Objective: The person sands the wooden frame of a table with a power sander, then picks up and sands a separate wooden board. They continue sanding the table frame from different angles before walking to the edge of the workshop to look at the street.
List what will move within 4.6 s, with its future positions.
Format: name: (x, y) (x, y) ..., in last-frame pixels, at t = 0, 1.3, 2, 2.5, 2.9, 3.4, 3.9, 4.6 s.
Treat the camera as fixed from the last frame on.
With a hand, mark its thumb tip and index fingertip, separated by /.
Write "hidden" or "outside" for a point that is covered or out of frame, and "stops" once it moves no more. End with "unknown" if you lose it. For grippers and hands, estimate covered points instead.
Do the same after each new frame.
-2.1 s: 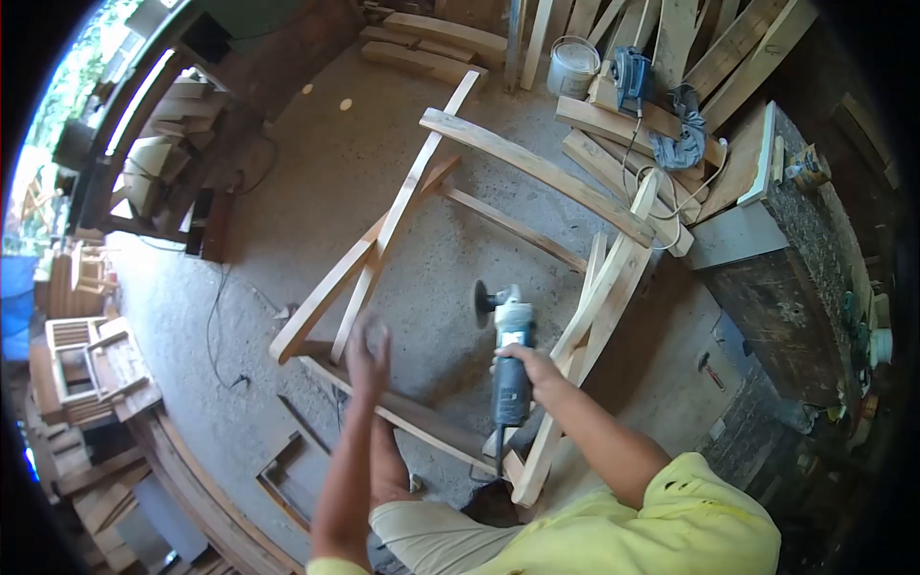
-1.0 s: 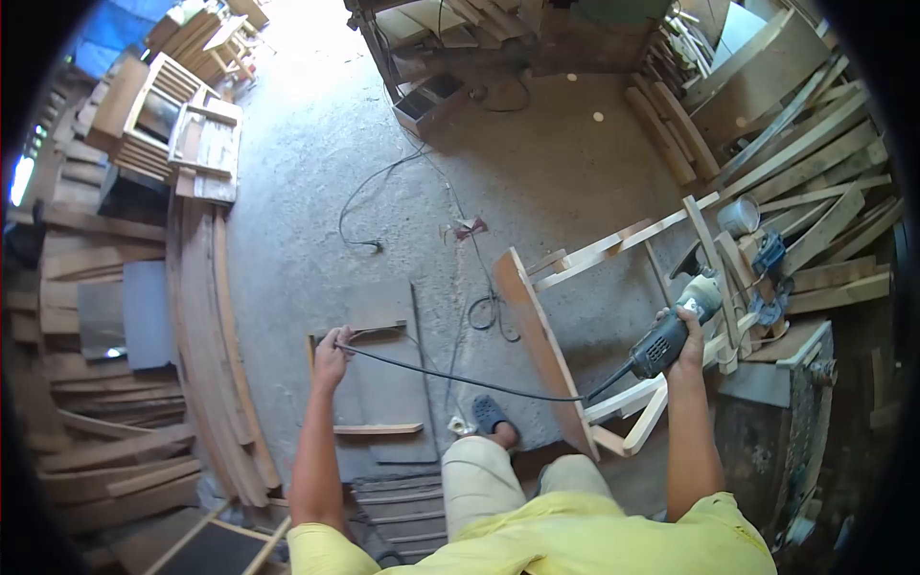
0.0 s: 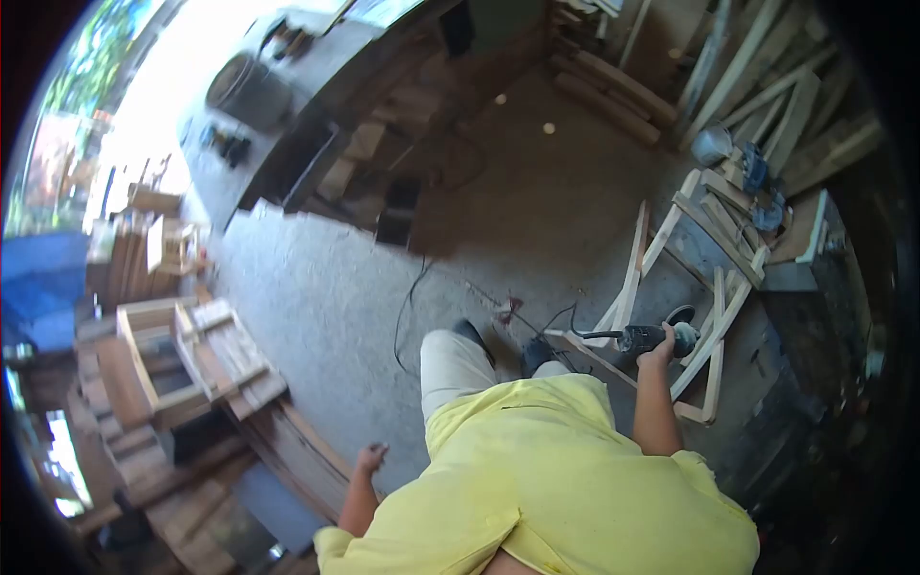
blue and silver angle grinder with sanding disc: (657, 339) (644, 199) (641, 194) (649, 186) (645, 189) (640, 199) (634, 209) (635, 214)
black power cord: (572, 316) (591, 194) (603, 173) (621, 187) (622, 187) (606, 169) stops
left hand: (389, 442)/(380, 443) (638, 123)/(631, 134) (639, 198)/(633, 201) (650, 191)/(639, 193) (646, 193)/(634, 194) (638, 198)/(630, 200) (631, 205)/(624, 208) (632, 212)/(625, 214)
right hand: (663, 322)/(662, 326) (634, 190)/(651, 211) (631, 176)/(642, 196) (641, 174)/(647, 191) (639, 177)/(644, 193) (632, 185)/(635, 200) (630, 189)/(628, 206) (631, 194)/(629, 210)

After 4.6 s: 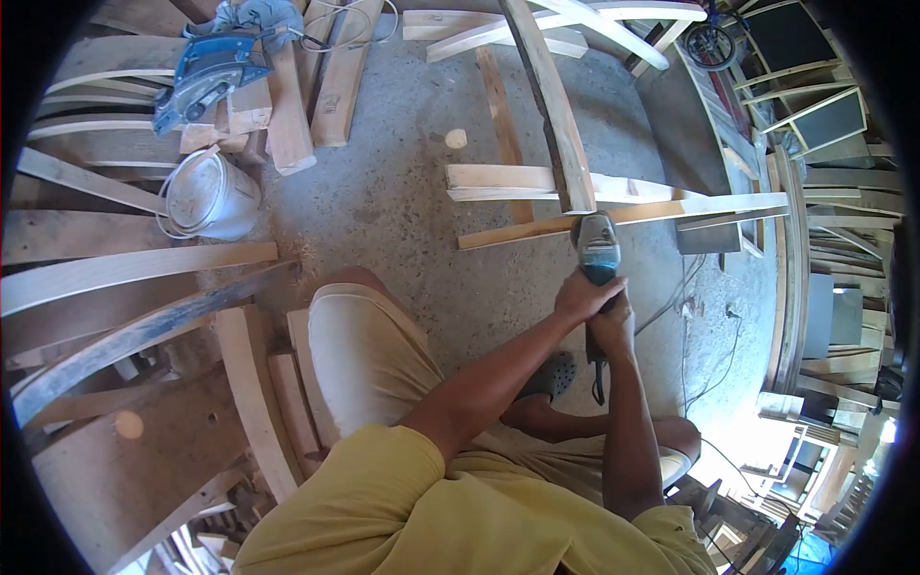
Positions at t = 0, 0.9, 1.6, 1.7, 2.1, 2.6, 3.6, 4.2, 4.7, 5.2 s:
blue and silver angle grinder with sanding disc: (599, 267) (564, 266) (626, 265) (638, 259) (675, 256) (705, 255) (621, 266) (599, 271) (600, 267) (631, 302)
black power cord: (597, 394) (653, 328) (638, 382) (641, 378) (655, 375) (651, 375) (633, 384) (613, 390) (667, 324) (595, 403)
left hand: (612, 279)/(592, 281) (599, 274)/(580, 280) (654, 271)/(632, 279) (664, 269)/(640, 275) (696, 268)/(673, 266) (721, 273)/(692, 265) (645, 280)/(623, 280) (624, 288)/(606, 287) (621, 291)/(601, 285) (642, 341)/(617, 309)
right hand: (577, 304)/(599, 284) (569, 306)/(589, 281) (625, 308)/(641, 278) (636, 303)/(652, 275) (671, 301)/(682, 272) (691, 296)/(706, 277) (617, 310)/(634, 283) (592, 311)/(612, 293) (594, 315)/(617, 289) (609, 330)/(626, 312)

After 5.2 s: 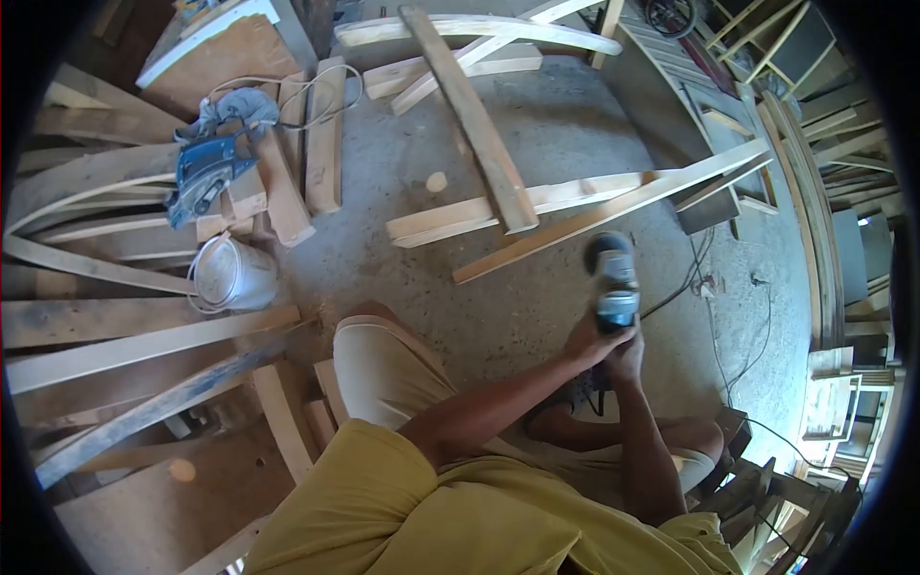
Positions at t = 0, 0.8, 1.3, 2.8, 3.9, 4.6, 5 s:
blue and silver angle grinder with sanding disc: (615, 299) (532, 299) (645, 258) (682, 247) (620, 242) (634, 283) (615, 312)
black power cord: (597, 405) (627, 335) (658, 352) (723, 294) (664, 278) (700, 266) (693, 274)
left hand: (632, 336)/(606, 308) (556, 298)/(553, 301) (668, 279)/(653, 270) (464, 233)/(450, 199) (465, 232)/(449, 202) (463, 224)/(447, 200) (428, 235)/(415, 215)
right hand: (597, 331)/(614, 310) (552, 314)/(553, 283) (656, 284)/(663, 249) (671, 259)/(678, 234) (615, 236)/(616, 230) (623, 287)/(627, 275) (586, 335)/(609, 300)

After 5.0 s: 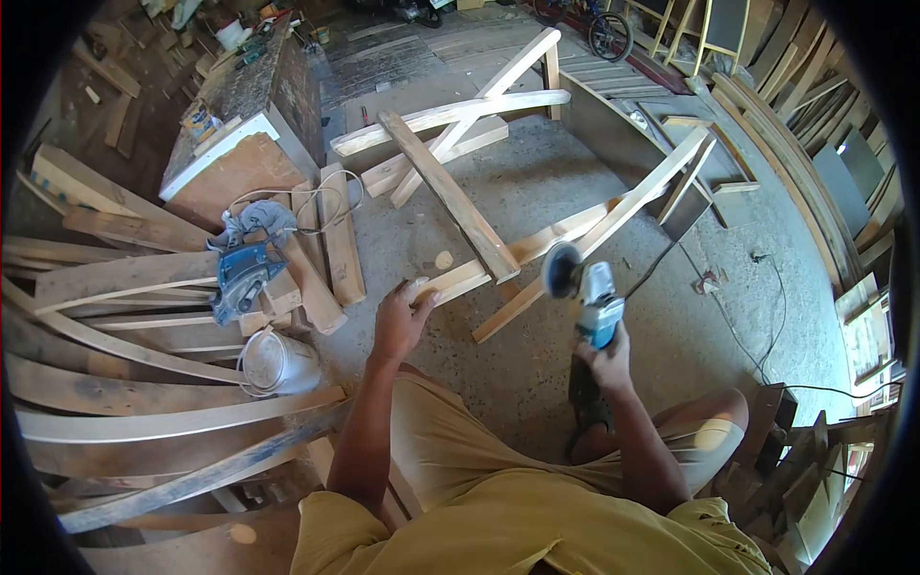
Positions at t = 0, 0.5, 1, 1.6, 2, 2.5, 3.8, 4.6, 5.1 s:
blue and silver angle grinder with sanding disc: (598, 319) (611, 304) (786, 244) hidden hidden hidden outside outside outside
black power cord: (654, 266) (661, 266) (764, 201) (877, 197) (855, 126) (821, 115) (648, 25) outside outside
left hand: (436, 294)/(425, 283) (440, 293)/(425, 284) (491, 300)/(453, 270) (652, 248)/(606, 255) (762, 116)/(747, 120) (790, 88)/(781, 88) (665, 35)/(663, 45) outside outside
right hand: (578, 344)/(591, 312) (588, 328)/(601, 308) (739, 280)/(735, 273) unknown

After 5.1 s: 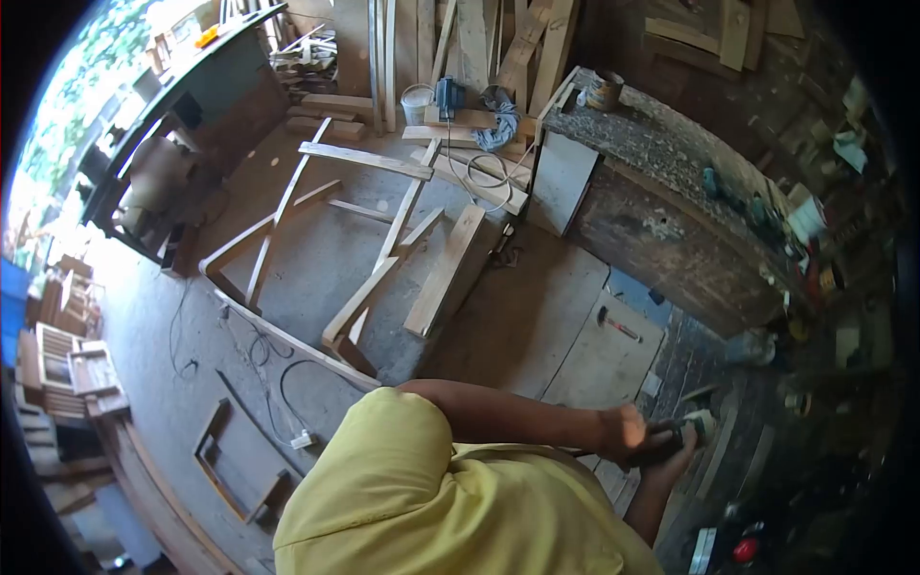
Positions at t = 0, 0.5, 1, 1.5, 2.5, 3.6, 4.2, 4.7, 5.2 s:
blue and silver angle grinder with sanding disc: (670, 437) (691, 262) (695, 173) (648, 141) (653, 148) (661, 144) stops
wooden folding frame with crossed legs: (328, 252) (328, 252) (328, 252) (328, 252) (328, 252) (328, 252) (327, 253) (311, 239) (279, 223)
black power cord: (578, 454) (379, 335) (587, 297) (594, 286) (669, 199) hidden hidden hidden hidden
left hand: (623, 473)/(667, 434) (686, 287)/(684, 249) (502, 386)/(498, 386) (624, 390)/(634, 411) (576, 241)/(559, 253) (376, 365)/(365, 385) (375, 373)/(373, 383) (356, 367)/(356, 373) (267, 318)/(266, 330)
right hand: (692, 425)/(673, 421) (702, 239)/(692, 243) (703, 146)/(690, 150) (656, 131)/(650, 129) (658, 154)/(663, 162) (605, 173)/(620, 165) (430, 178)/(437, 168) (396, 142)/(401, 152) (354, 113)/(359, 119)

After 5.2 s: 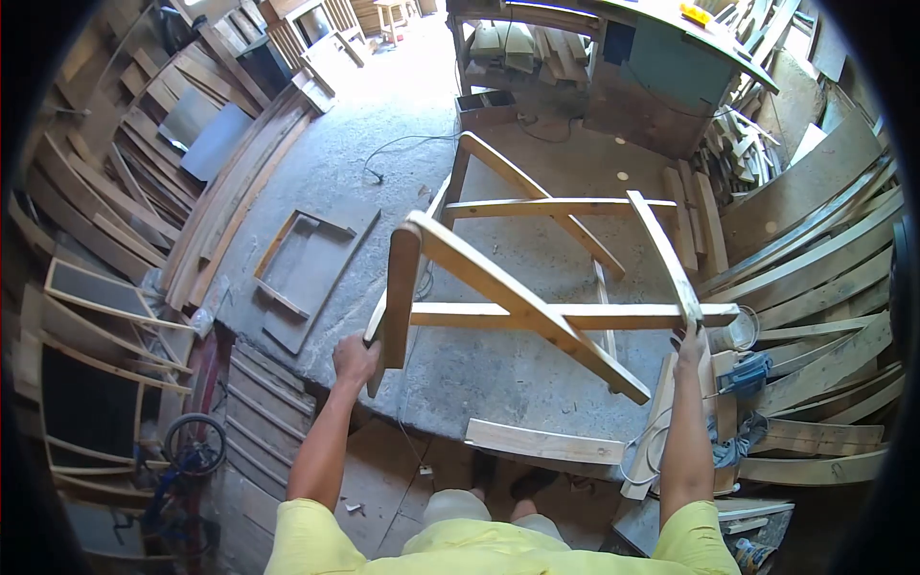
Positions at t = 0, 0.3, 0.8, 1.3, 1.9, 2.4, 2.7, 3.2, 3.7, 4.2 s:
wooden folding frame with crossed legs: (525, 266) (519, 247) (521, 211) (544, 290) (553, 297) (568, 299) (561, 302) (571, 303) (557, 301) (542, 297)
left hand: (377, 343)/(369, 342) (384, 278)/(372, 286) (391, 141)/(374, 137) (398, 185)/(380, 184) (485, 188)/(470, 176) (467, 206)/(442, 195) (446, 226)/(425, 213) (451, 226)/(431, 212) (450, 227)/(422, 210) (451, 220)/(430, 206)
right hand: (688, 318)/(684, 321) (592, 339)/(619, 315) (641, 257)/(655, 246) (664, 335)/(678, 320) (669, 345)/(683, 331) (684, 356)/(700, 338) (685, 389)/(703, 361) (693, 392)/(712, 369) (567, 292)/(575, 265) (535, 322)/(522, 298)

